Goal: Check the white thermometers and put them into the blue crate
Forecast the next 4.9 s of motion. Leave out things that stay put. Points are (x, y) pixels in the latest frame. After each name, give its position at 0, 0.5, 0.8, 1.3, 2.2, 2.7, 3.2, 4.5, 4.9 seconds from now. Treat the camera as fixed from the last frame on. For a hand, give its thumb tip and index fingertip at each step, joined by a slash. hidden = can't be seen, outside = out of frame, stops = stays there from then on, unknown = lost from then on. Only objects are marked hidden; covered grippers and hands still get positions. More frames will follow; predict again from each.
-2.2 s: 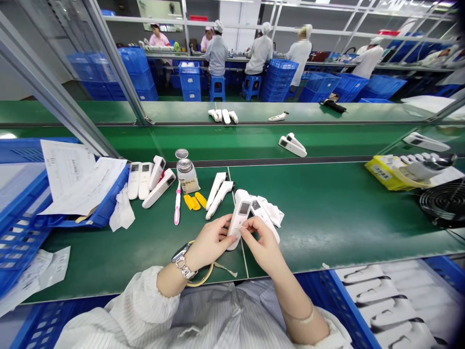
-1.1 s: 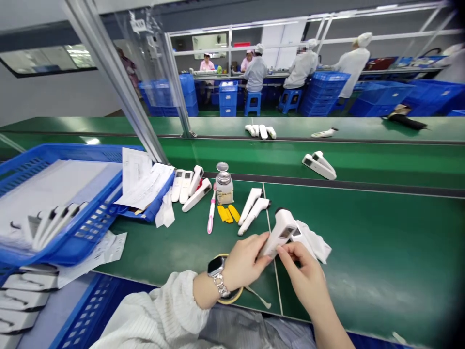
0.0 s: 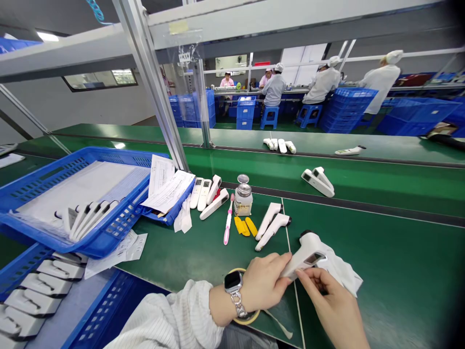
white thermometer: (302, 258) (299, 257) (296, 264) (295, 267) (199, 203) (197, 199) (186, 231) stops
pair of white thermometers: (318, 181) (318, 181) (318, 181) (318, 181) (318, 181) (252, 163) (299, 193) (279, 245) (280, 246)
left hand: (291, 281)/(292, 256) (290, 280)/(294, 256) (297, 287)/(300, 262) (301, 289)/(303, 264) (199, 205)/(195, 196) (193, 203)/(193, 197) (239, 220)/(242, 212) (258, 225)/(281, 227) (261, 227)/(285, 229)
right hand: (298, 273)/(301, 278) (297, 271)/(306, 287) (301, 272)/(309, 289) (308, 275)/(312, 289) (288, 190)/(290, 188) (270, 178)/(273, 180) (326, 229)/(309, 227) (298, 288)/(285, 274) (291, 282)/(281, 269)

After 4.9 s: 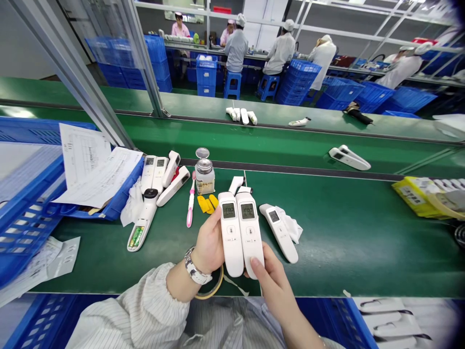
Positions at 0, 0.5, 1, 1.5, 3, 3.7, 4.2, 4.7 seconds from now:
pair of white thermometers: (240, 234) (245, 238) (249, 241) (248, 235) (239, 225) (249, 227) (257, 228) (263, 255)
pair of white thermometers: (349, 157) (349, 157) (349, 157) (349, 157) (349, 157) (290, 147) (330, 194) (330, 194)
white wiping cloth: (292, 226) (292, 226) (292, 226) (292, 226) (292, 226) (292, 226) (292, 226) (253, 226)
left hand: (223, 205)/(247, 203) (229, 209)/(249, 209) (232, 211)/(254, 213) (227, 208)/(244, 208) (245, 220)/(242, 214) unknown
right hand: (252, 254)/(244, 242) (265, 234)/(264, 263) (267, 234)/(262, 263) (259, 242)/(248, 238) (267, 239)/(260, 227) (295, 159)/(297, 158) (315, 213)/(317, 204) (269, 239)/(263, 238)

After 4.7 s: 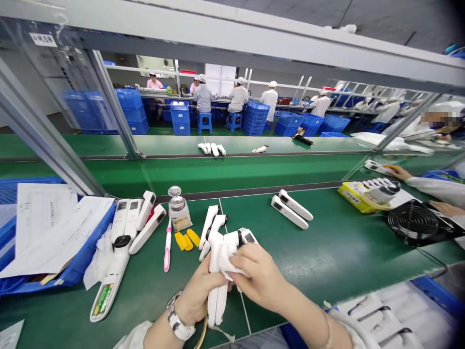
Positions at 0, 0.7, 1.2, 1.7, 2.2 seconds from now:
pair of white thermometers: (218, 281) (225, 281) (235, 281) stops
white wiping cloth: (224, 254) (261, 228) stops
left hand: (231, 275)/(230, 253) (223, 259)/(242, 270) (230, 264)/(233, 247) (228, 263)/(232, 247) (231, 268)/(234, 248)

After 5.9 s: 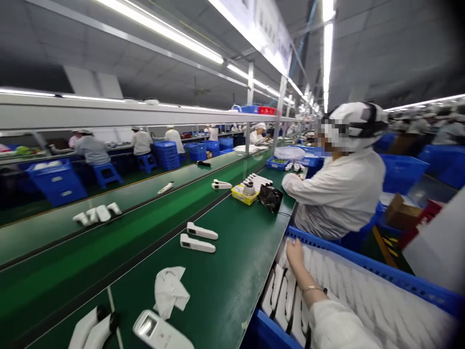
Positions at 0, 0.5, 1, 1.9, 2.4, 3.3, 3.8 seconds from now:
pair of white thermometers: (199, 238) (194, 236) outside outside outside outside outside
right hand: (282, 232)/(285, 229) (192, 252)/(195, 243) outside outside outside outside outside

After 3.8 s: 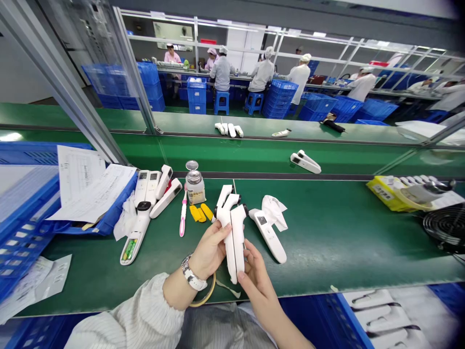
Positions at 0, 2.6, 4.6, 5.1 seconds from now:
pair of white thermometers: (234, 243) (240, 252) hidden hidden
pair of white thermometers: (306, 161) (306, 161) (275, 183) (278, 193)
left hand: (233, 224)/(235, 220) (225, 227)/(247, 227) unknown

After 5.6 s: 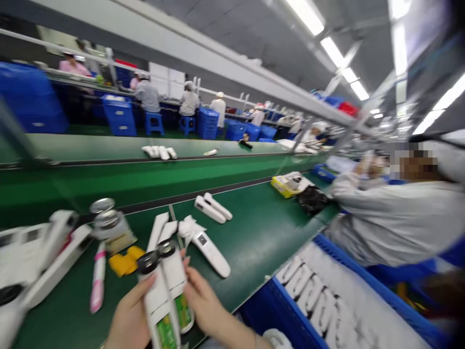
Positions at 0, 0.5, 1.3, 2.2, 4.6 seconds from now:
pair of white thermometers: (166, 296) (169, 300) (170, 295) (178, 279) (326, 251)
left hand: (158, 273)/(176, 253) (160, 272)/(181, 255) (167, 268)/(174, 251) (157, 257)/(163, 250) unknown
right hand: (185, 287)/(178, 272) (191, 286)/(184, 266) (175, 302)/(178, 264) (186, 290)/(183, 268) (322, 241)/(319, 242)

